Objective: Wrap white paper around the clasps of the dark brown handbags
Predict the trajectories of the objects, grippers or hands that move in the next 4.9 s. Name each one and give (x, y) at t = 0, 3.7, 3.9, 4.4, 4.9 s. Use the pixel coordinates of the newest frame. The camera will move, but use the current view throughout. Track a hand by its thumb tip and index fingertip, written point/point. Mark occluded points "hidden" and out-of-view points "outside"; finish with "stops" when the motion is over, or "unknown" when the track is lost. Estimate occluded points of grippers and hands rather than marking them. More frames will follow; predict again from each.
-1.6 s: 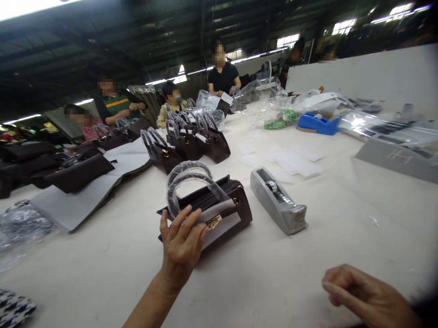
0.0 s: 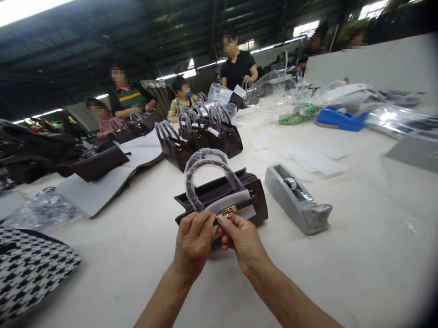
white paper strip: (234, 204) (233, 209) (233, 214) (234, 211) (235, 210)
right hand: (221, 216)/(221, 223) (226, 228)/(224, 227) (226, 230)/(225, 226) (231, 224)/(229, 223) (233, 223)/(228, 224)

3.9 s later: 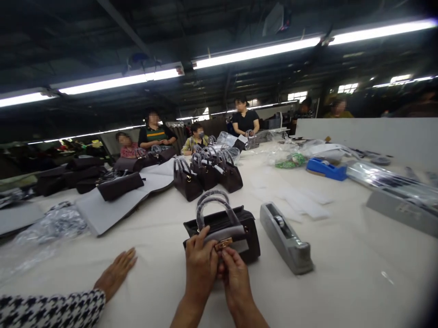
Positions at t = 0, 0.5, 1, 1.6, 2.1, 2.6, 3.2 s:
right hand: (223, 250)/(223, 248) (227, 244)/(226, 247) (229, 244)/(225, 247) (226, 254)/(226, 253) (229, 250)/(226, 248) (229, 251)/(227, 247) (226, 262)/(224, 262)

